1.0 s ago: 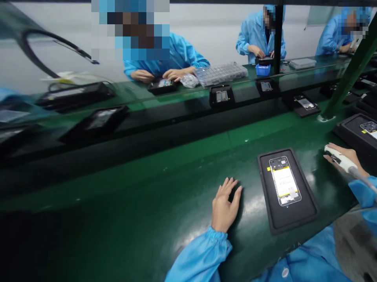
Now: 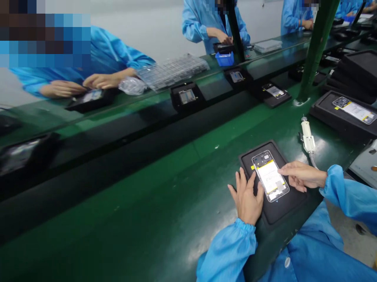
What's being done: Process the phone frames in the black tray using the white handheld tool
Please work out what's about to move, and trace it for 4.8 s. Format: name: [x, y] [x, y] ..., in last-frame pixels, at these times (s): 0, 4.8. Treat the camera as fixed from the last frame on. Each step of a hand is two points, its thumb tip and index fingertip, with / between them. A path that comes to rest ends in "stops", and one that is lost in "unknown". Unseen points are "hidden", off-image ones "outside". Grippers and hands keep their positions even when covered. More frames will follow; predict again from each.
phone frame with white label and yellow tab: [270, 175] [243, 170]
left hand: [258, 183]/[254, 172] [254, 171]/[245, 165]

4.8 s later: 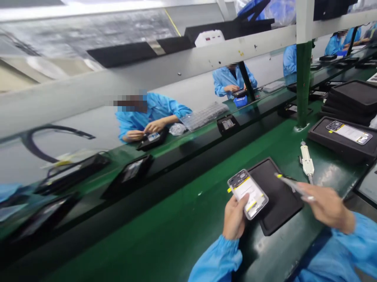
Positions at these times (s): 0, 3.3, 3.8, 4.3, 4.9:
phone frame with white label and yellow tab: [248, 193] [268, 190] stops
left hand: [253, 194]/[249, 189] [342, 247]/[341, 234] unknown

